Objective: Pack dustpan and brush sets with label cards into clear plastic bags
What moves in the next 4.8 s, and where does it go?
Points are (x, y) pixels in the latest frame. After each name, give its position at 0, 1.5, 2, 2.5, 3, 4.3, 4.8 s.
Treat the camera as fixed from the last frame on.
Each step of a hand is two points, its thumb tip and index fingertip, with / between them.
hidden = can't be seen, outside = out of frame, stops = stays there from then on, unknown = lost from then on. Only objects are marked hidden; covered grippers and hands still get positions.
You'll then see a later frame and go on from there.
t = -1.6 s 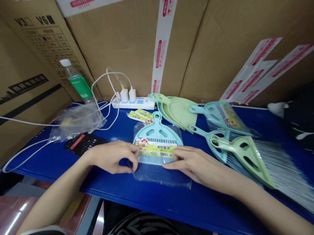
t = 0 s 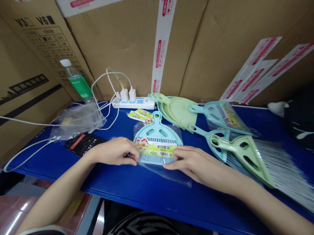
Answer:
left hand: (139, 166)/(136, 168) (141, 161)/(135, 165) (139, 160)/(135, 164) (141, 159)/(135, 163) (140, 159)/(134, 163) (138, 155)/(136, 158) (140, 153)/(136, 157)
right hand: (173, 163)/(164, 171) (173, 173)/(168, 170) (172, 164)/(172, 171) (171, 161)/(174, 169) (171, 159)/(172, 166) (173, 157)/(165, 155) (172, 155)/(164, 152)

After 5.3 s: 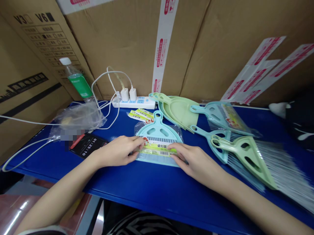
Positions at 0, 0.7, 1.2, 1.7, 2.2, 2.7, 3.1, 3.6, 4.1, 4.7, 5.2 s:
left hand: (138, 151)/(140, 154) (132, 149)/(140, 151) (131, 150)/(138, 150) (133, 147)/(138, 147) (132, 146)/(138, 150) (132, 150)/(138, 152) (131, 150)/(138, 151) (128, 151)/(138, 154) (130, 152)/(136, 159) (127, 149)/(134, 156) (135, 149)/(149, 153)
right hand: (174, 153)/(166, 152) (183, 153)/(171, 150) (185, 152)/(174, 145) stops

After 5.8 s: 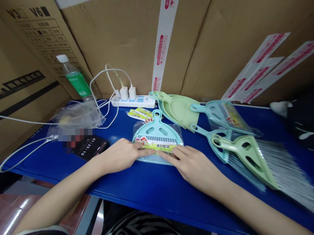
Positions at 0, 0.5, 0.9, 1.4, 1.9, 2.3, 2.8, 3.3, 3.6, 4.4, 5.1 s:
left hand: (136, 152)/(154, 151) (132, 151)/(148, 153) (126, 145)/(135, 152) (135, 148)/(137, 149) (143, 154)/(154, 151) (145, 155)/(155, 151) (143, 156)/(152, 153) (142, 155)/(151, 154) (137, 153)/(144, 153) (136, 152)/(139, 154) (134, 148)/(134, 152)
right hand: (175, 156)/(159, 153) (177, 156)/(163, 156) (184, 149)/(182, 158) (180, 149)/(176, 154) (172, 157)/(159, 152) (173, 157)/(159, 152) (176, 156)/(165, 157) (176, 156)/(165, 157) (183, 152)/(178, 160) (183, 151)/(183, 161) (183, 148)/(183, 157)

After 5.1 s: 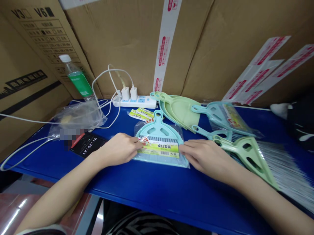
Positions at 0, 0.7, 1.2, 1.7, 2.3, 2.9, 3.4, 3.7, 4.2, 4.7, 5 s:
left hand: (136, 147)/(136, 152) (136, 149)/(136, 152) (137, 151)/(144, 152) (137, 151)/(140, 153) stops
right hand: (184, 148)/(184, 158) (185, 150)/(182, 160) (183, 150)/(181, 159) (184, 150)/(179, 157) (186, 147)/(176, 149) (185, 147)/(176, 145) (186, 146)/(177, 147) (186, 147)/(176, 145) (186, 147)/(178, 149) stops

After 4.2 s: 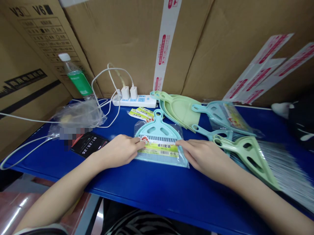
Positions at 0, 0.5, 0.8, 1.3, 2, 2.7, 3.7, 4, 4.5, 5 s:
right hand: (186, 147)/(177, 148) (186, 147)/(177, 149) (185, 147)/(177, 149) (185, 147)/(178, 149) (185, 148)/(176, 147) (185, 147)/(176, 148) (177, 149)/(175, 148) stops

